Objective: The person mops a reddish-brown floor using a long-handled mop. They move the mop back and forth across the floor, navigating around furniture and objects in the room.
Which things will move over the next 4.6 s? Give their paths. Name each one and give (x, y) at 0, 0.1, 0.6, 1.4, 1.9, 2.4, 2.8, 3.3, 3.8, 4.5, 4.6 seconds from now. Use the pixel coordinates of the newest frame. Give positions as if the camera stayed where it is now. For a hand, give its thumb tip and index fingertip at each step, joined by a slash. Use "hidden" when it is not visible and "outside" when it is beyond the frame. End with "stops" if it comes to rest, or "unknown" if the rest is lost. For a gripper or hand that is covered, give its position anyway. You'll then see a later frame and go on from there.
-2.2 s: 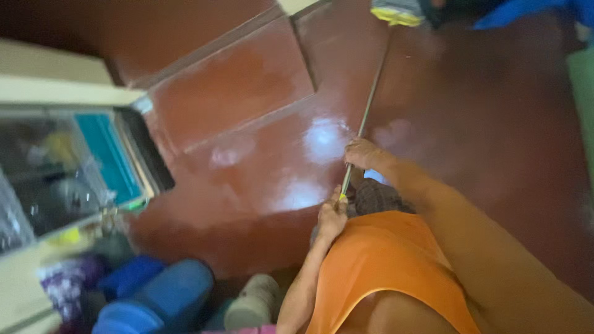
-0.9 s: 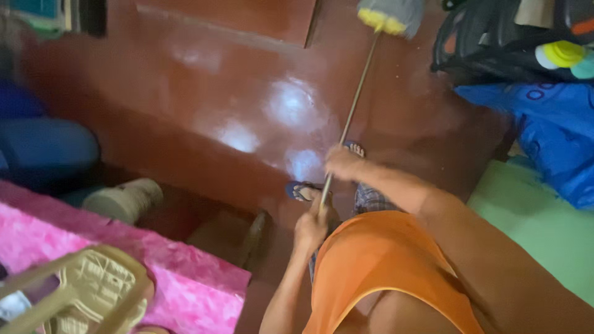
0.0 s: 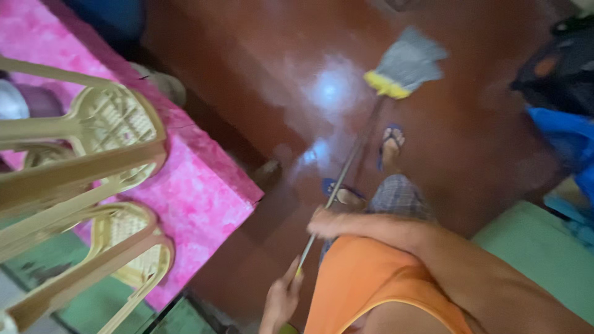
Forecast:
long-handled mop with yellow and gray head: (359, 144) (348, 149) (383, 97) (417, 68) (363, 151) (399, 122) (478, 61) (437, 115) (353, 198) (452, 161) (463, 160)
left hand: (298, 277)/(295, 259) (291, 292)/(288, 276) (324, 205)/(320, 191) (367, 167)/(362, 152) (292, 280)/(290, 262) (324, 222)/(322, 205) (403, 149)/(400, 136) (368, 206)/(366, 191) (259, 293)/(264, 276) (356, 233)/(358, 219) (375, 231)/(376, 216)
right hand: (321, 235)/(322, 232) (314, 255)/(313, 249) (340, 177)/(338, 173) (379, 146)/(374, 142) (317, 246)/(319, 236) (343, 197)/(344, 190) (412, 129)/(408, 119) (381, 183)/(382, 177) (283, 272)/(289, 260) (377, 208)/(377, 208) (388, 206)/(386, 205)

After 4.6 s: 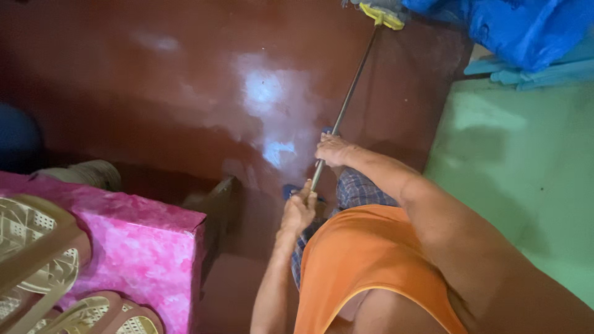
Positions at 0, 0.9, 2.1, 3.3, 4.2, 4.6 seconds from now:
long-handled mop with yellow and gray head: (353, 86) (308, 178) (349, 141) (401, 109) (346, 154) (381, 102)
left hand: (312, 194)/(309, 180) (248, 305)/(247, 286) (289, 255)/(288, 238) (342, 187)/(342, 174) (281, 268)/(280, 247) (326, 186)/(324, 171)
right hand: (326, 163)/(324, 163) (268, 274)/(271, 261) (308, 219)/(306, 216) (358, 160)/(358, 159) (299, 230)/(301, 228) (344, 158)/(343, 157)

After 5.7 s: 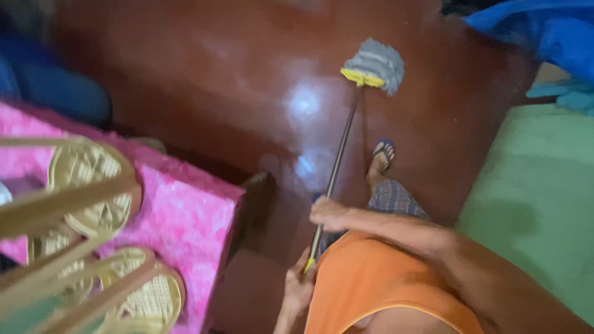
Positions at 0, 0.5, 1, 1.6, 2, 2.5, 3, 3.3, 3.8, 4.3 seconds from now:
long-handled mop with yellow and gray head: (344, 141) (414, 18) (425, 25) (420, 48) outside (417, 68) (413, 110) (365, 61) (376, 94) (408, 129)
left hand: (314, 265)/(310, 250) (392, 110)/(387, 105) (424, 110)/(406, 92) (430, 116)/(427, 99) (405, 60)/(385, 39) (435, 141)/(414, 124) (453, 160)/(426, 154) (396, 112)/(375, 107) (418, 143)/(399, 139) (473, 170)/(453, 172)
right hand: (323, 228)/(325, 223) (405, 116)/(381, 128) (426, 137)/(413, 138) (450, 160)/(461, 147) (410, 99)/(416, 90) (478, 199)/(476, 190) (507, 235)/(505, 218) (440, 160)/(438, 147) (466, 206)/(463, 189) (557, 240)/(552, 226)

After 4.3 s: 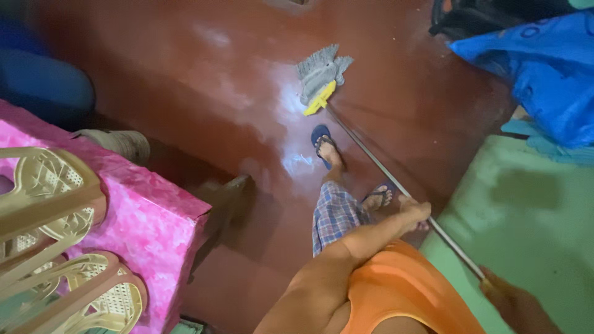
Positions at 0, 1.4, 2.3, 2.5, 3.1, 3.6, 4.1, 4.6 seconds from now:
long-handled mop with yellow and gray head: (371, 156) (293, 109) (237, 108) (219, 107) (291, 128) (332, 147) (210, 147) (207, 148)
left hand: (426, 204)/(410, 203) (357, 139)/(351, 141) (307, 132)/(299, 137) (280, 123)/(274, 127) (362, 150)/(352, 152) (396, 153)/(391, 157) (274, 145)/(269, 148) (277, 145)/(272, 140)
right hand: (486, 285)/(486, 270) (405, 186)/(399, 167) (322, 153)/(320, 142) (288, 141)/(285, 131) (410, 184)/(403, 167) (490, 193)/(474, 174) (289, 161)/(282, 150) (275, 148)/(268, 139)

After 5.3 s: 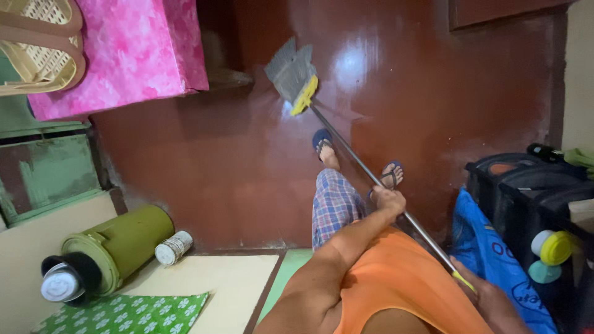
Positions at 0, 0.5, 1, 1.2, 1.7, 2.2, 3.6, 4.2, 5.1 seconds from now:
long-handled mop with yellow and gray head: (357, 160) (309, 124) (321, 123) (355, 139) (355, 151) (246, 140) (294, 134) (257, 131) (379, 134)
left hand: (404, 191)/(388, 189) (351, 150)/(341, 155) (366, 159)/(364, 158) (408, 167)/(407, 173) (397, 154)/(371, 162) (297, 144)/(281, 153) (367, 140)/(338, 150) (315, 133)/(290, 142) (450, 177)/(407, 166)
right hand: (454, 283)/(453, 261) (394, 224)/(395, 206) (432, 228)/(429, 207) (500, 253)/(492, 231) (509, 212)/(500, 187) (328, 170)/(325, 156) (417, 167)/(407, 150) (364, 162)/(358, 148) (523, 236)/(515, 214)

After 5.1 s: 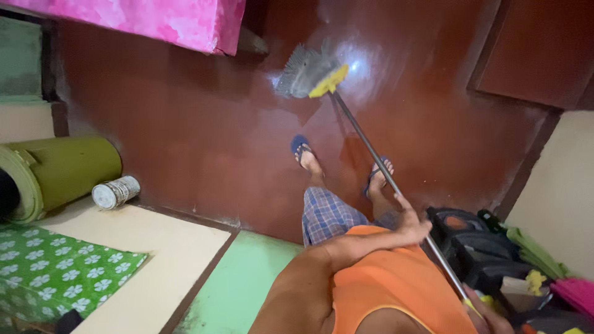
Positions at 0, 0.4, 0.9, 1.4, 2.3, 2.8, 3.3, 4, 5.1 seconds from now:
long-handled mop with yellow and gray head: (376, 158) (327, 82) (302, 76) (306, 144) (271, 91) (277, 55) outside (251, 80) (369, 39)
left hand: (424, 222)/(389, 196) (366, 131)/(338, 109) (336, 150)/(326, 133) (305, 252)/(298, 231) (239, 216)/(240, 199) (200, 169)/(201, 149) (317, 64)/(319, 46) (138, 177)/(142, 158) (277, 111)/(282, 97)
right hand: (462, 292)/(462, 271) (383, 192)/(385, 179) (334, 146)/(335, 145) (308, 232)/(303, 228) (257, 199)/(255, 191) (230, 153)/(229, 143) (331, 46)/(329, 38) (173, 172)/(176, 160) (299, 99)/(300, 98)

